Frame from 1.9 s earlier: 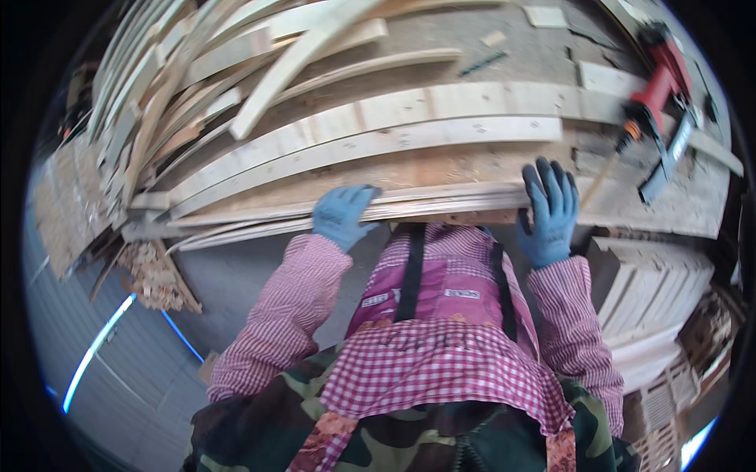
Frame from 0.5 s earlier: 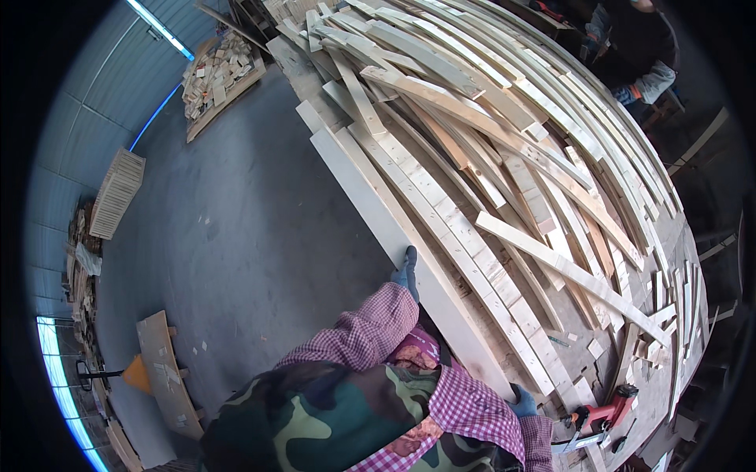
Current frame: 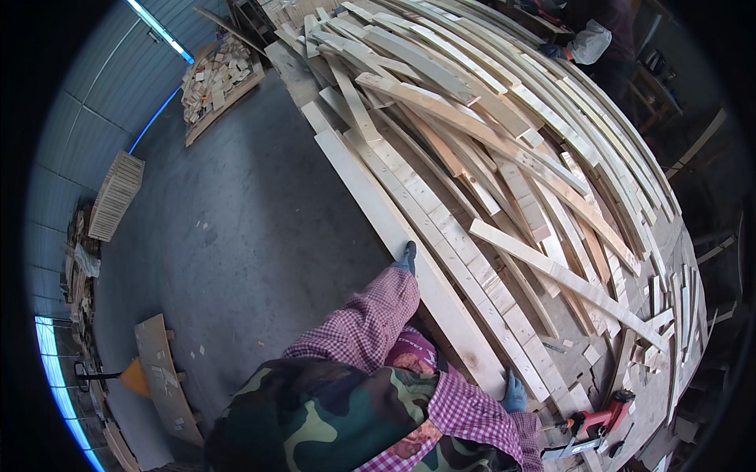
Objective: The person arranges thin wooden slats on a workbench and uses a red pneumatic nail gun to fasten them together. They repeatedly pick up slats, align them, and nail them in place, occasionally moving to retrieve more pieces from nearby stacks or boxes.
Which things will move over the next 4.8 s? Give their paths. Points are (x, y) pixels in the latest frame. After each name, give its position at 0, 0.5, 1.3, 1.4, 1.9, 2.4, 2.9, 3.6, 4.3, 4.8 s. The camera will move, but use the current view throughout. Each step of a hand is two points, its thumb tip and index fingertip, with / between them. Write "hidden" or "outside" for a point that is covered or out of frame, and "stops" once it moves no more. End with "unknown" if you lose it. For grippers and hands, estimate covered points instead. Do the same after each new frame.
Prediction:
bundle of long wooden slats: (404, 245) (406, 243) (405, 243) (406, 245) (413, 244) (410, 242) (405, 244) (397, 257) (390, 252) (402, 242)
left hand: (421, 247)/(409, 258) (425, 242)/(410, 256) (413, 241)/(397, 258) (411, 242)/(395, 259) (419, 246)/(405, 258) (416, 253)/(404, 261) (410, 247)/(404, 258) (388, 248)/(402, 246) (386, 244)/(407, 245) (403, 239)/(405, 245)
right hand: (480, 401)/(513, 369) (485, 394)/(513, 366) (485, 391)/(509, 369) (486, 392)/(510, 370) (488, 393)/(514, 371) (488, 393)/(515, 368) (490, 395)/(514, 374) (495, 399)/(514, 379) (489, 401)/(509, 379) (486, 398)/(509, 375)

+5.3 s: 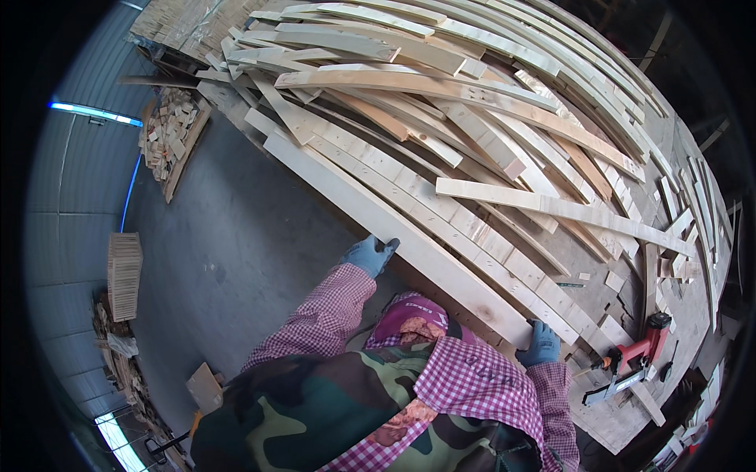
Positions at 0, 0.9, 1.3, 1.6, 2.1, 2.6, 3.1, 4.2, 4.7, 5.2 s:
bundle of long wooden slats: (387, 229) (407, 244) (415, 250) (409, 254) (409, 251) (410, 247) (410, 245) (411, 224) (400, 176) (400, 176)
left hand: (397, 242)/(383, 243) (436, 283)/(458, 261) (432, 279)/(456, 258) (434, 276)/(451, 263) (434, 279)/(456, 262) (435, 281)/(459, 260) (434, 284)/(456, 259) (420, 304)/(400, 260) (360, 387)/(333, 385) (390, 382)/(378, 386)
right hand: (518, 352)/(531, 323) (513, 346)/(533, 317) (511, 346)/(528, 321) (511, 348)/(529, 325) (515, 346)/(531, 321) (512, 347)/(531, 319) (511, 345)/(530, 317) (521, 349)/(541, 313) (516, 311)/(529, 270) (511, 298)/(526, 257)

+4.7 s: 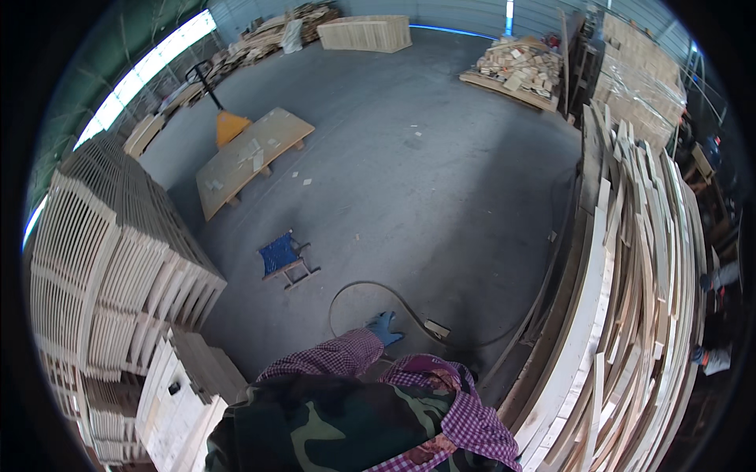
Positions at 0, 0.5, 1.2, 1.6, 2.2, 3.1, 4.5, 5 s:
left hand: (402, 337)/(391, 312) (410, 360)/(398, 348) (413, 357)/(402, 345) (356, 360)/(345, 350) (327, 297)/(325, 294) (299, 254)/(299, 259) (251, 171)/(249, 175) (253, 177)/(253, 181)
right hand: (495, 439)/(529, 438) (506, 432)/(540, 432) (506, 438)/(538, 447) (504, 453)/(540, 457) (466, 306)/(495, 289) (385, 139)/(391, 135) (281, 156)/(288, 153) (282, 175)/(289, 166)

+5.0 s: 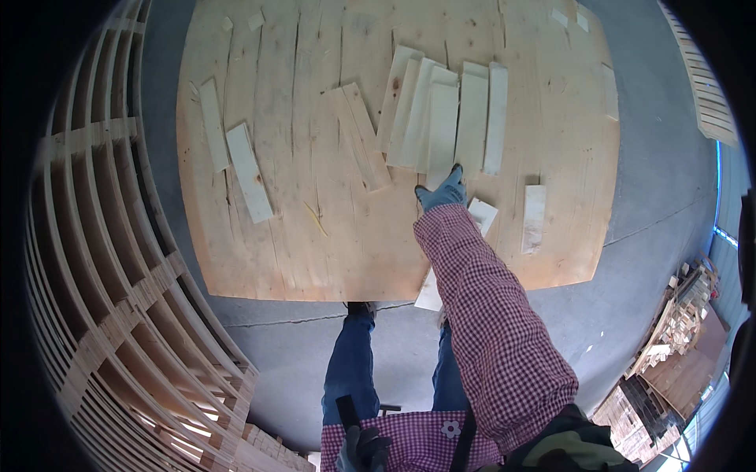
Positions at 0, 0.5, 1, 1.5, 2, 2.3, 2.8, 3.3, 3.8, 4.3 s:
stack of short wooden slats: (428, 119) (428, 110) (419, 110) (430, 167) (413, 113) (448, 308) outside outside outside outside
left hand: (374, 451)/(356, 427) (385, 450)/(378, 428) (386, 443)/(390, 443) (402, 444)/(398, 425) (393, 441)/(398, 433) (384, 427)/(385, 415) outside/(479, 470) outside outside outside
right hand: (420, 192)/(461, 169) (414, 158)/(452, 151) (394, 159)/(440, 151) (407, 205)/(431, 195) (396, 166)/(434, 147) (425, 328)/(423, 313) outside outside outside outside

